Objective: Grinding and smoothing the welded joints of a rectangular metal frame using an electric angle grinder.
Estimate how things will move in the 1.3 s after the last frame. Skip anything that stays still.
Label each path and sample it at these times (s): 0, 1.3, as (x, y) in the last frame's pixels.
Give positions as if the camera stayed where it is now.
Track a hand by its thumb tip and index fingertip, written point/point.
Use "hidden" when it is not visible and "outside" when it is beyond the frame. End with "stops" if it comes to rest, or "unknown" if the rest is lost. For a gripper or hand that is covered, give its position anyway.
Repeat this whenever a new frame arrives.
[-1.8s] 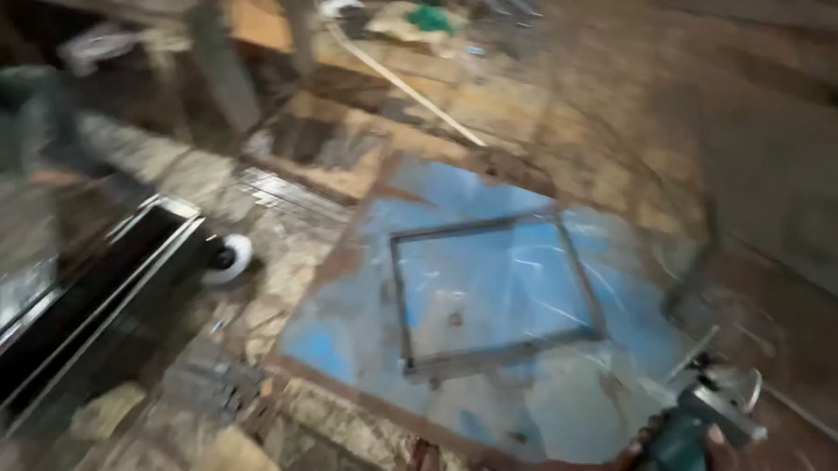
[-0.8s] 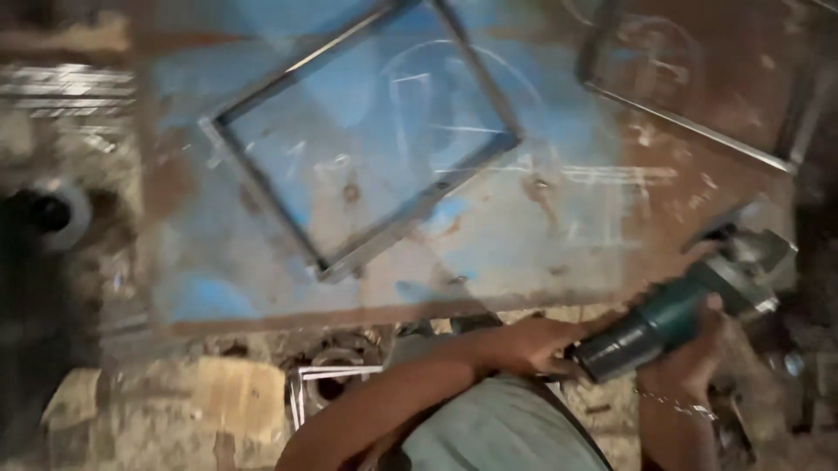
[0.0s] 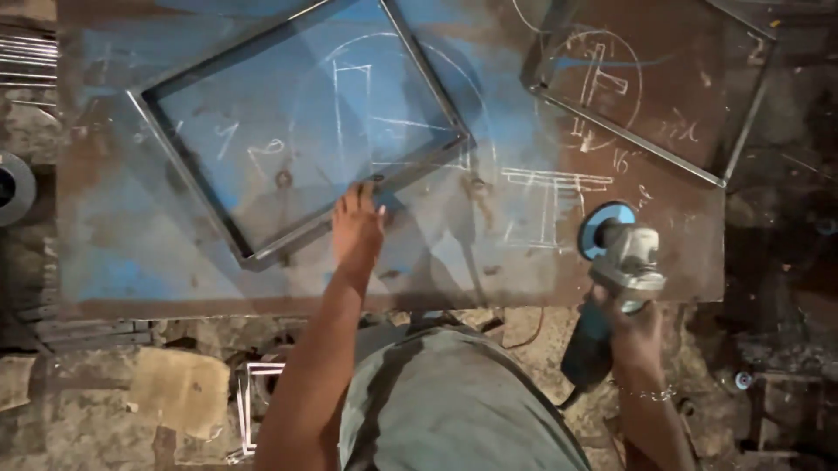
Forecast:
green angle grinder with blue disc: (613, 294) (523, 263)
rectangular welded metal frame: (304, 118) (346, 121)
left hand: (385, 212)/(367, 182) (377, 249)/(382, 235)
right hand: (597, 290)/(609, 271) (502, 266)/(523, 255)

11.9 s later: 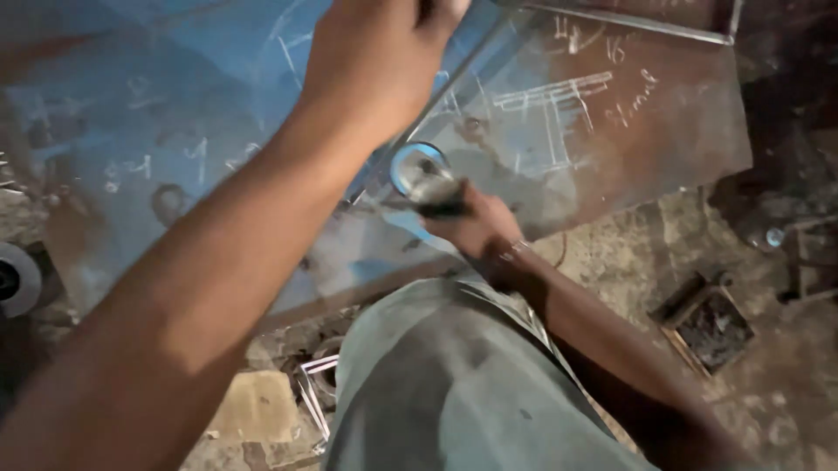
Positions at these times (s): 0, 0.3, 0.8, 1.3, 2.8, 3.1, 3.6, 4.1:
green angle grinder with blue disc: (443, 199) (552, 228) (586, 237) (507, 229) (446, 210) (459, 229) (575, 227) (595, 222)
rectangular welded metal frame: hidden (395, 154) (325, 185) (291, 172) (316, 152) (287, 171) (336, 136) (508, 47)
right hand: (426, 223)/(452, 196) (527, 243)/(552, 210) (564, 253)/(588, 228) (493, 254)/(524, 215) (426, 232)/(445, 193) (451, 252)/(459, 221) (566, 247)/(566, 237) (577, 240)/(581, 233)

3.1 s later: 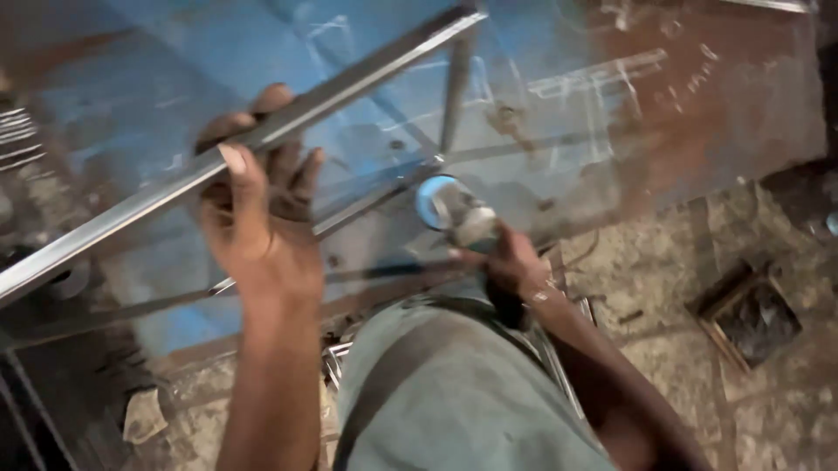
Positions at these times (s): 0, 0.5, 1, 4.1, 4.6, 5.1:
green angle grinder with blue disc: (471, 233) (594, 230) (615, 226) (367, 187) (360, 184) (357, 189)
rectangular welded metal frame: (281, 190) (333, 151) (512, 51) hidden hidden (385, 77)
left hand: (232, 154)/(234, 132) (386, 77)/(418, 71) outside unknown
right hand: (463, 256)/(472, 225) (584, 251)/(584, 240) (596, 245)/(600, 237) (343, 212)/(385, 184) (342, 219)/(389, 186) (342, 223)/(391, 190)

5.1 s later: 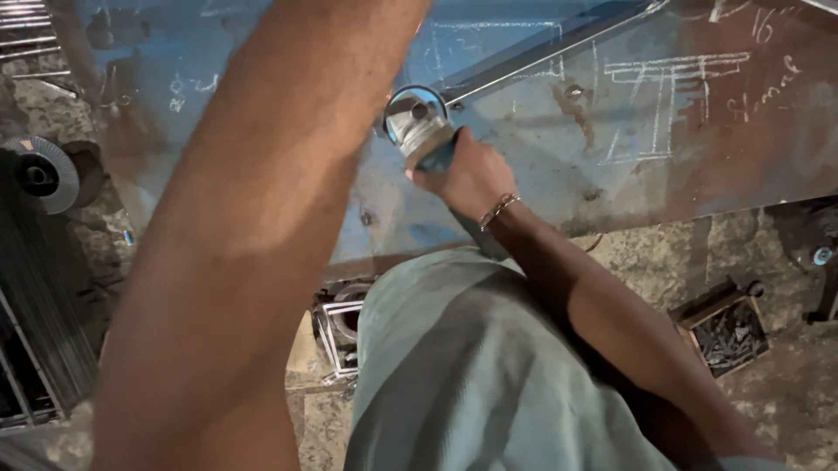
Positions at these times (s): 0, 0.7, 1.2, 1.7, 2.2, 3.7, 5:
green angle grinder with blue disc: (429, 144) (440, 142) (472, 148) (503, 153) (656, 203) (704, 232) (413, 163)
rectangular welded metal frame: (491, 26) hidden hidden outside (364, 40) (599, 55) hidden
right hand: (410, 177)/(461, 152) (418, 174)/(469, 148) (416, 141)/(424, 113) (484, 181)/(518, 154) (693, 197)/(664, 181) (679, 302)/(679, 284) (394, 194)/(436, 165)

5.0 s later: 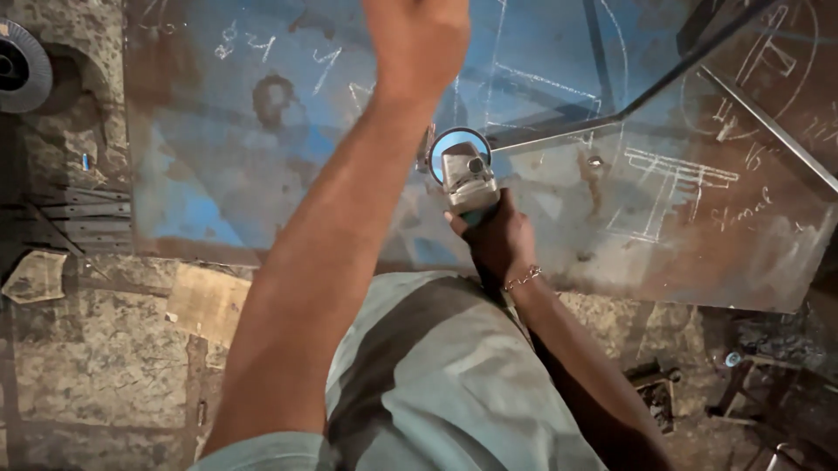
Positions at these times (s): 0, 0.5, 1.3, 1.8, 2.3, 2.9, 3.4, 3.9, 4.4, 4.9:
green angle grinder with blue disc: (471, 194) (480, 195) (486, 208) (474, 158) (601, 253) (667, 284) (670, 302) (646, 320) (663, 315) (568, 244)
rectangular welded metal frame: hidden hidden (674, 78) (643, 72) (541, 84) (574, 94) (769, 10) (819, 13) (705, 5) (686, 125)
right hand: (448, 218)/(490, 201) (452, 212)/(494, 199) (448, 164)/(461, 130) (450, 178)/(476, 146) (575, 258)/(590, 243) (650, 303)/(668, 291) (649, 308)/(663, 295) (622, 334)/(633, 324) (640, 323)/(646, 312) (545, 261)/(576, 235)

